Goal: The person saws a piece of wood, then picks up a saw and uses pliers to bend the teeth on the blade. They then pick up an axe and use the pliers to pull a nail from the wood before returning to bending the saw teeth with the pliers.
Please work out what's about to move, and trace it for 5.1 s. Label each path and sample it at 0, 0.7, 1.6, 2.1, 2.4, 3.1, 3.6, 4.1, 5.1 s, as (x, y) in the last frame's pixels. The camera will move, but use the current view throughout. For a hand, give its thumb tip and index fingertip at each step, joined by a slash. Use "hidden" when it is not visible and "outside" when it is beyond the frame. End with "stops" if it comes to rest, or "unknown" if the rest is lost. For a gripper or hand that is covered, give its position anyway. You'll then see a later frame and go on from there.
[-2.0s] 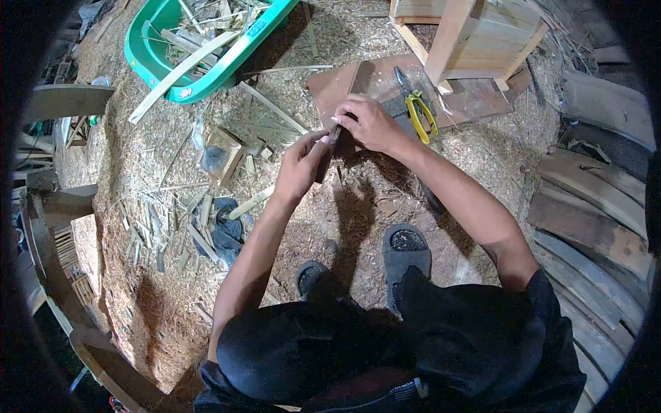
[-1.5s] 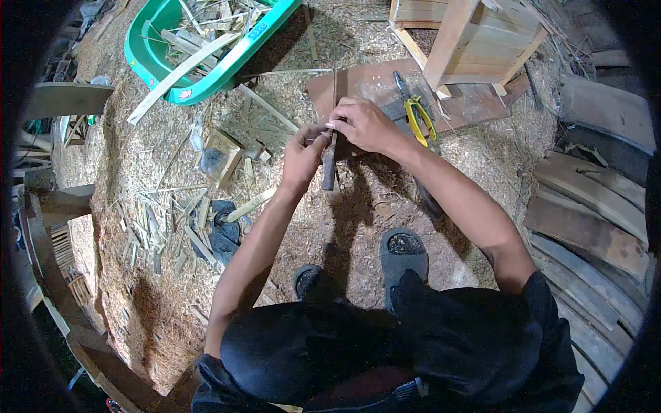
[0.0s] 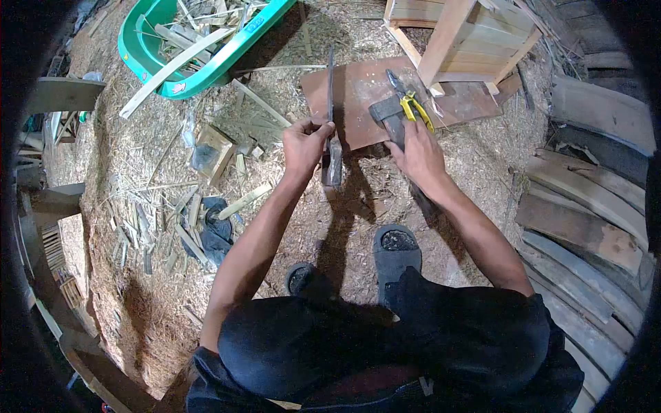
yellow and green pliers: (408, 101) (361, 106) (345, 111) (349, 110) (349, 102) (356, 100) (358, 112) (350, 116) (349, 111)
left hand: (331, 125)/(330, 128) (331, 126)/(329, 126) (324, 126)/(322, 125) (324, 127)/(323, 125) (325, 126)/(323, 125) (326, 126)/(325, 128) (336, 147)/(318, 131) stops
right hand: (394, 143)/(409, 125) (381, 111)/(372, 122) (342, 135)/(341, 129) (358, 128)/(359, 118) (358, 127)/(354, 113) (363, 120)/(366, 98) (362, 127)/(363, 118) (364, 127)/(362, 118) (367, 123)/(354, 101)

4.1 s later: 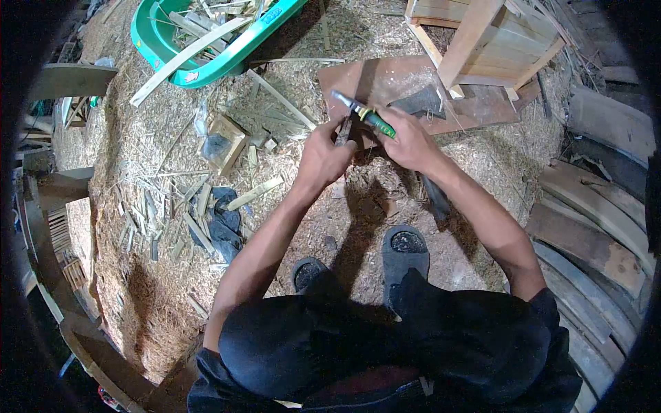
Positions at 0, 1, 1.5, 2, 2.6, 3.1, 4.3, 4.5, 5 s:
hand saw with dark handle: (350, 113) (350, 111) (349, 111) (349, 115) (335, 122) (321, 122) (327, 133) stops
yellow and green pliers: (368, 115) (368, 109) (373, 109) (375, 113) (365, 140) (358, 139) (339, 128) (338, 141) (338, 149)
left hand: (351, 145)/(343, 119) (349, 146)/(346, 137) (343, 146)/(337, 125) (347, 154)/(329, 142) (326, 162)/(306, 153) (324, 159)/(311, 150) (330, 168)/(322, 152) stops
right hand: (381, 126)/(380, 117) (384, 122)/(373, 99) (375, 126)/(371, 120) (372, 140)/(378, 132) (363, 161)/(369, 153) (358, 163)/(363, 148) (344, 149)/(354, 141) (345, 155)/(353, 146) (344, 164)/(352, 154)

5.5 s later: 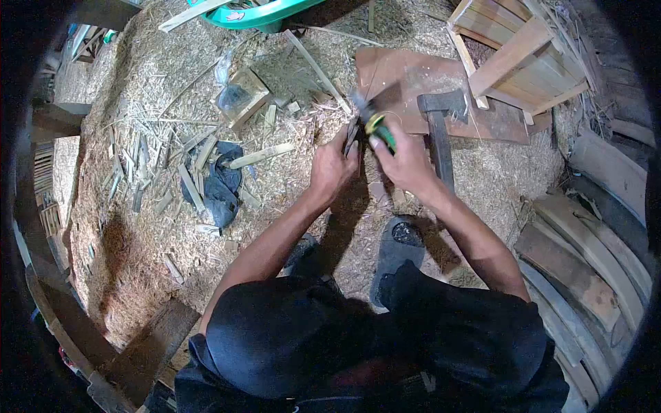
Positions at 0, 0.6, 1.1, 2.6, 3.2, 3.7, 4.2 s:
hand saw with dark handle: (360, 110) (359, 110) (359, 110) (400, 123) (403, 133) (406, 131) (412, 131)
yellow and green pliers: (376, 124) (370, 125) (364, 127) (436, 81) stops
left hand: (354, 144)/(350, 132) (353, 143)/(350, 134) (351, 143)/(349, 133) (387, 160)/(386, 143) (396, 170)/(391, 154) (399, 165)/(392, 155) (388, 154)/(404, 151)
right hand: (377, 141)/(382, 130) (373, 139)/(380, 129) (369, 143)/(375, 133) (408, 96)/(417, 84) (411, 105)/(415, 91) (415, 105)/(416, 86) (422, 102)/(406, 81)

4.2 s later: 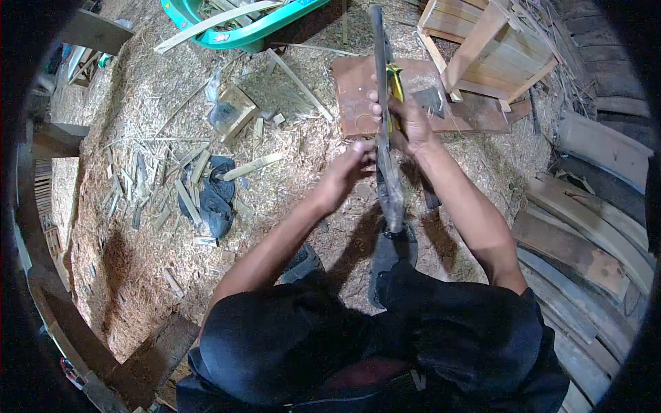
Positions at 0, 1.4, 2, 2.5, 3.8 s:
hand saw with dark handle: (383, 124) (350, 111) (353, 116) (358, 117) (349, 106)
yellow and green pliers: (393, 76) (393, 136) (416, 121) (408, 133) (381, 119)
left hand: (363, 146)/(380, 145) (337, 126)/(349, 135) (339, 128)/(352, 127) (344, 129)/(354, 136) (338, 130)/(336, 127)
right hand: (388, 95)/(373, 80) (386, 154)/(387, 137) (392, 149)/(389, 137) (393, 149)/(394, 144) (362, 124)/(362, 123)

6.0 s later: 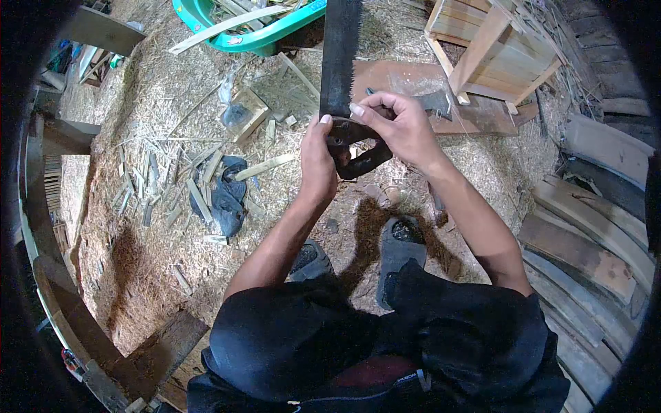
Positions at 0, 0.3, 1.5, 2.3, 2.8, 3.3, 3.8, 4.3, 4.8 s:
hand saw with dark handle: (336, 105) (331, 107) (337, 110) (327, 111) (338, 108) (338, 110) (329, 108) (308, 101) (314, 99)
yellow and green pliers: (386, 112) (386, 112) (386, 112) (386, 112) (386, 112) (386, 112) (386, 112) (393, 101) (342, 135)
left hand: (323, 116)/(341, 124) (316, 120)/(337, 129) (324, 117)/(345, 129) (334, 124)/(334, 139) (322, 115)/(334, 130) (322, 116)/(331, 134) (335, 118)/(336, 132) (319, 114)/(318, 125) (322, 116)/(322, 120)
right hand: (356, 109)/(359, 111) (351, 113)/(351, 115) (399, 116)/(410, 109) (380, 117)/(380, 106) (364, 127)/(360, 118) (364, 130)/(359, 120) (392, 116)/(397, 104) (399, 121)/(394, 126) (384, 134)/(369, 137)

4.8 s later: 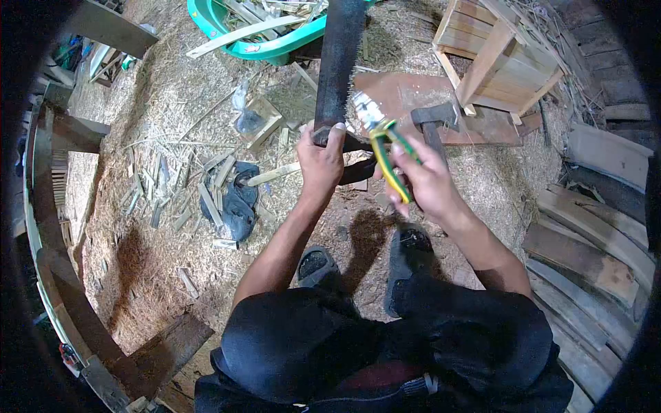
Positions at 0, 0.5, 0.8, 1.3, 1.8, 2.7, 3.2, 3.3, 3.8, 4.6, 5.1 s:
hand saw with dark handle: (330, 108) (334, 109) (333, 109) (366, 119) (387, 140) (388, 147) (384, 138) (376, 130) (321, 106) (323, 108) (328, 107)
yellow and green pliers: (384, 135) (384, 137) (383, 142) (430, 87) (425, 90) (412, 99) (410, 90) (411, 82) (397, 143) (421, 127) (415, 127)
left hand: (338, 125)/(337, 129) (341, 125)/(340, 129) (342, 125)/(340, 127) (366, 141)/(363, 140) (387, 168)/(383, 170) (384, 167)/(385, 179) (377, 151)/(379, 164) (373, 149)/(375, 160) (348, 130)/(344, 129) (347, 129)/(344, 130) (352, 133)/(346, 129)
right hand: (398, 143)/(383, 145) (402, 143)/(388, 142) (398, 148)/(384, 143) (404, 102)/(414, 90) (401, 109)/(411, 83) (396, 111)/(399, 94) (393, 97)/(396, 86) (403, 90)/(404, 83) (397, 163)/(393, 150) (391, 169)/(398, 136) (397, 164)/(406, 130)

